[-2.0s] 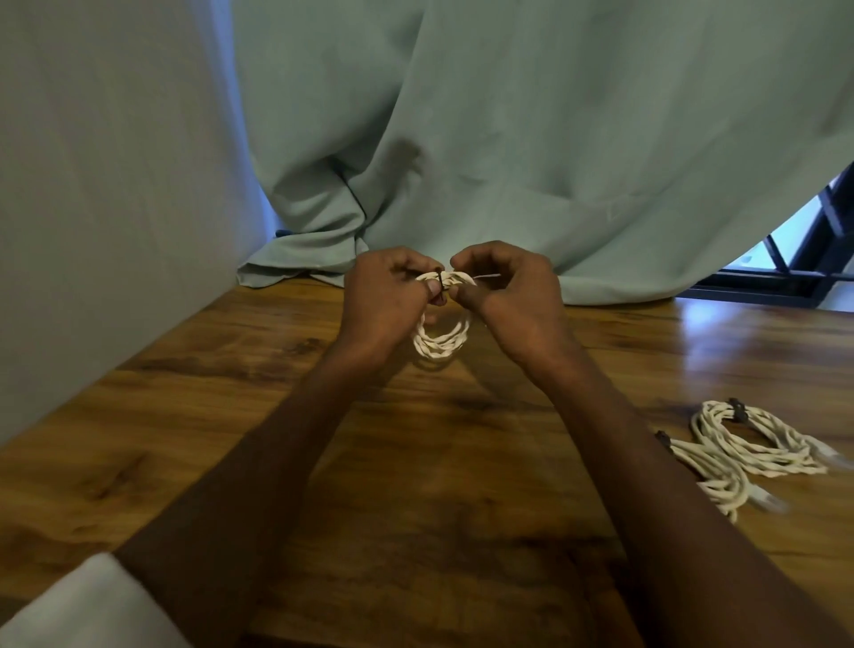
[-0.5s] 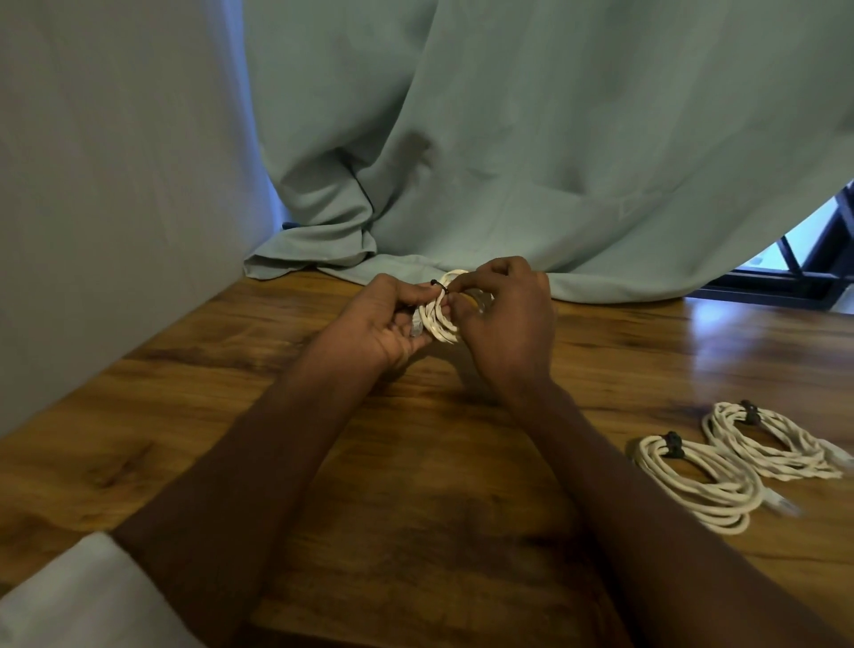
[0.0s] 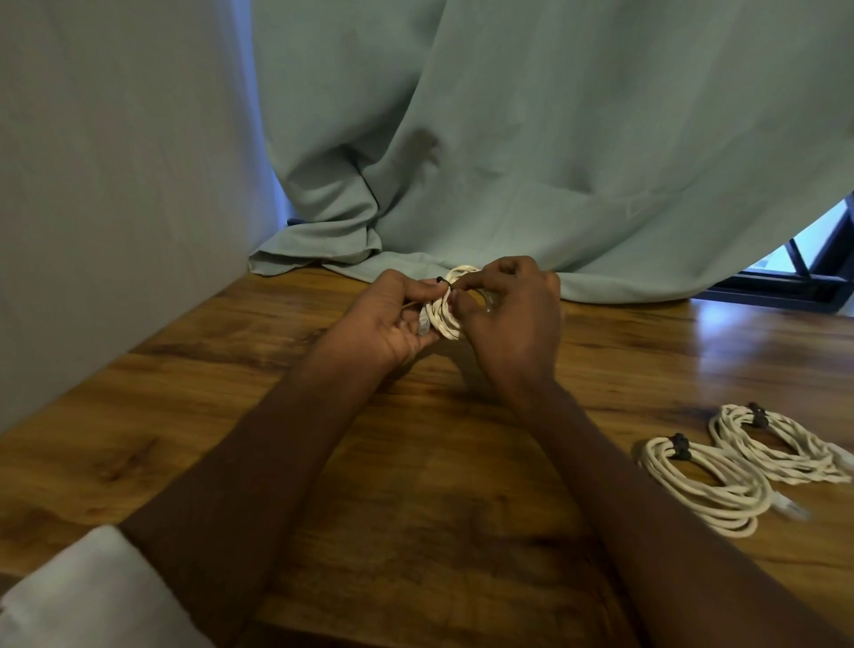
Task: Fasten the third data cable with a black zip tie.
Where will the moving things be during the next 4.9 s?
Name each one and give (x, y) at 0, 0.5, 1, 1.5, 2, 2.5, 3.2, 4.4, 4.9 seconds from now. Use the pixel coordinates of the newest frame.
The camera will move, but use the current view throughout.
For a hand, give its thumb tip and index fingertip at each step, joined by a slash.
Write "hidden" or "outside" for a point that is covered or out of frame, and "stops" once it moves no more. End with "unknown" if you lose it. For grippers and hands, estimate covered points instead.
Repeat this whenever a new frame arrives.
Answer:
coiled white cable with thin tie: (448, 307) (454, 301) (461, 303) (465, 319) (461, 308) (468, 302) (465, 308) (473, 313) (472, 314)
black zip tie: (443, 281) (452, 273) (456, 268) (478, 285) (476, 274) (479, 258) (477, 263) (484, 272) (487, 274)
left hand: (444, 301)/(451, 289) (456, 294)/(462, 284) (457, 283)/(452, 268) (481, 289)/(463, 256) (474, 279)/(457, 259) (479, 272)/(475, 257) (468, 280)/(464, 257) (475, 280)/(474, 258) (475, 279)/(479, 259)
right hand: (458, 289)/(464, 277) (467, 279)/(471, 277) (494, 263)/(487, 247) (486, 276)/(480, 274) (484, 270)/(478, 269) (491, 254)/(489, 247) (486, 274)/(481, 264) (499, 268)/(491, 261) (501, 270)/(494, 257)

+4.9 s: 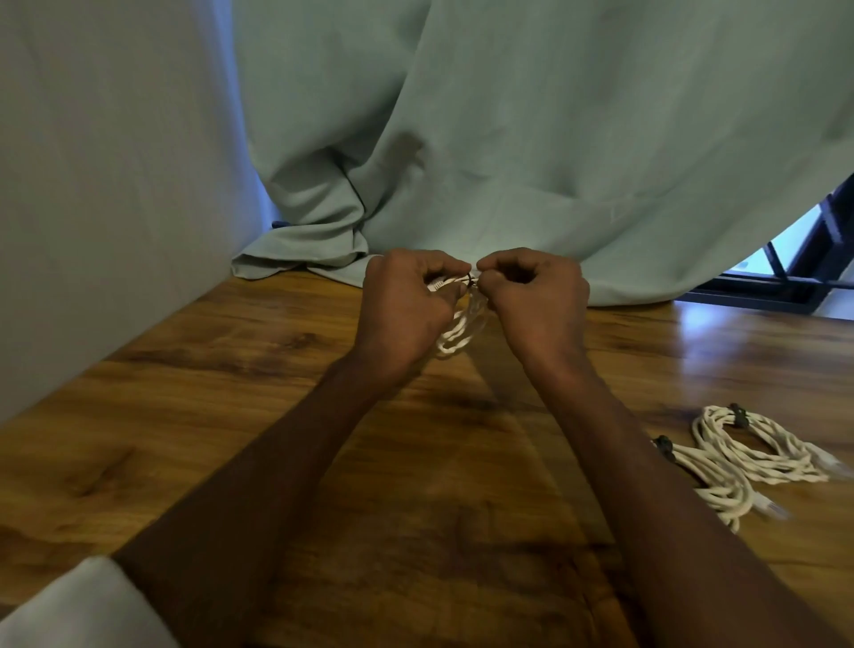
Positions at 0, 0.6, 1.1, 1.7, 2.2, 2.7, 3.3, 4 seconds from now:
coiled white cable with thin tie: (458, 318) (466, 326) (478, 328) (466, 317) (452, 314) (449, 311) (444, 293) (445, 292)
black zip tie: (472, 278) (480, 272) (494, 274) (478, 269) (467, 272) (463, 272) (469, 275) (470, 276)
left hand: (460, 283)/(464, 263) (470, 291)/(473, 267) (485, 297)/(485, 279) (472, 290)/(467, 262) (459, 285)/(456, 278) (467, 279)/(455, 282) (459, 285)/(454, 286) (463, 287)/(460, 287)
right hand: (486, 274)/(479, 261) (492, 268)/(497, 240) (500, 268)/(510, 241) (492, 261)/(481, 244) (483, 266)/(475, 247) (479, 270)/(473, 256) (481, 270)/(473, 267) (486, 262)/(475, 269)

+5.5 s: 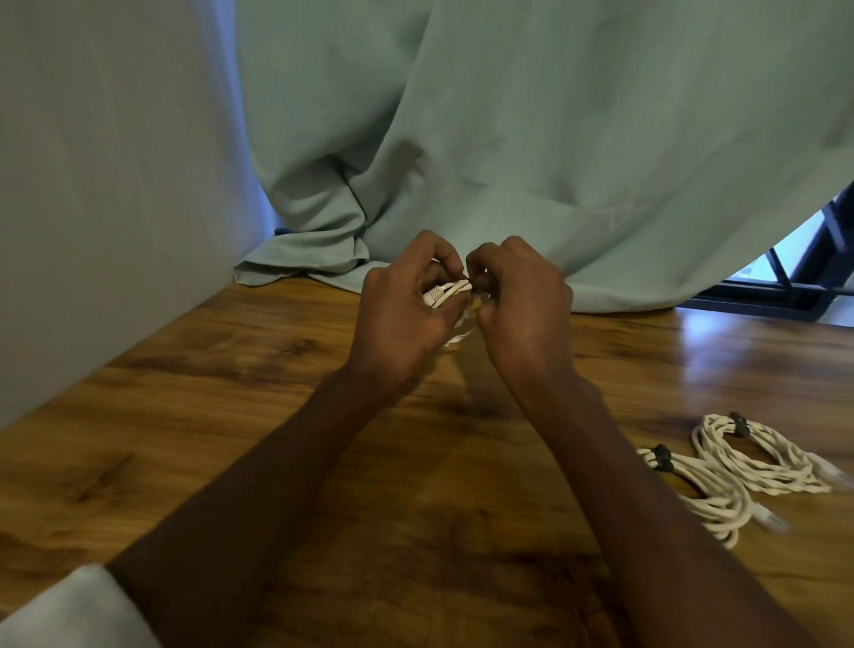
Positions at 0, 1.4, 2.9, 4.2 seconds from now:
left hand: (469, 291)/(454, 275) (469, 300)/(456, 283) (480, 295)/(457, 276) (463, 285)/(436, 267)
right hand: (492, 292)/(471, 277) (496, 298)/(478, 289) (488, 290)/(482, 290) (480, 276)/(474, 268)

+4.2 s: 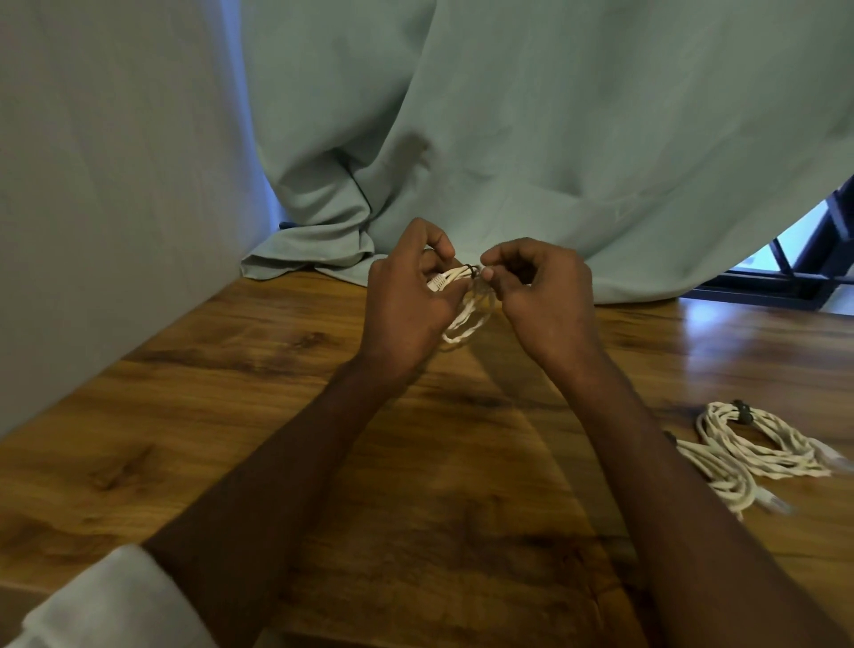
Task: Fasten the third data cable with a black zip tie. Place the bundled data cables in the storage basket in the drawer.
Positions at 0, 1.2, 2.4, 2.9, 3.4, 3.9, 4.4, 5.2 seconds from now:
coiled white cable with thin tie: (464, 306) (459, 308) (471, 337) (491, 351) (469, 349) (527, 412) (617, 454) outside
coiled white cable with black strap: (721, 478) (721, 478) (721, 478) (721, 478) (660, 465) (676, 493) (785, 515) hidden
black zip tie: (475, 270) (461, 267) (472, 309) hidden hidden hidden hidden hidden
left hand: (473, 277)/(447, 259) (461, 284)/(438, 259) (457, 341)/(452, 313) (504, 327)/(489, 330) (497, 391)/(502, 374) (556, 483)/(585, 460) (687, 552)/(712, 501) unknown
right hand: (490, 268)/(484, 260) (489, 268)/(471, 266) (480, 330)/(500, 313) (567, 315)/(555, 306) (655, 481)/(668, 453) (681, 540)/(662, 504) (776, 519)/(766, 479) unknown

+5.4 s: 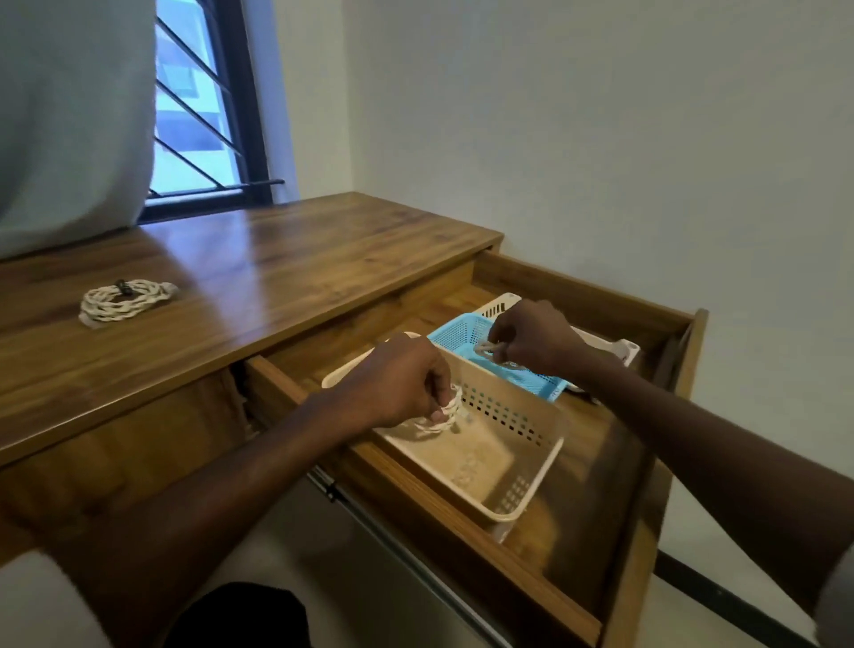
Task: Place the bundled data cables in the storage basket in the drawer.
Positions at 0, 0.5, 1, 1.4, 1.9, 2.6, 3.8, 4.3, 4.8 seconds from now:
coiled white cable with thin tie: (438, 412) (422, 420) (422, 420) (422, 420) (422, 420) (422, 420) (422, 420) (422, 420) hidden
coiled white cable with black strap: (494, 351) (512, 378) (512, 378) (512, 378) (512, 378) (512, 378) (512, 378) (512, 378) hidden
twisted white cable with black strap: (124, 301) (124, 301) (124, 301) (160, 297) (241, 291) (547, 326) (534, 329) hidden hidden
wooden drawer: (520, 441) (520, 441) (520, 441) (520, 441) (520, 441) (520, 441) (532, 437) (454, 378) (399, 347)
left hand: (436, 422)/(443, 406) (374, 335)/(372, 335) (129, 330)/(95, 317) (149, 320)/(137, 321) (240, 300)/(226, 300) (480, 332)/(444, 319) (599, 442)/(525, 331) (462, 368)/(389, 286) (388, 324)/(328, 302)
right hand: (493, 357)/(492, 344) (437, 301)/(453, 322) (187, 309)/(171, 285) (185, 318)/(194, 307) (255, 305)/(270, 301) (546, 324)/(553, 324) (570, 304)/(552, 311) (458, 268)/(447, 265) (383, 319)/(372, 278)

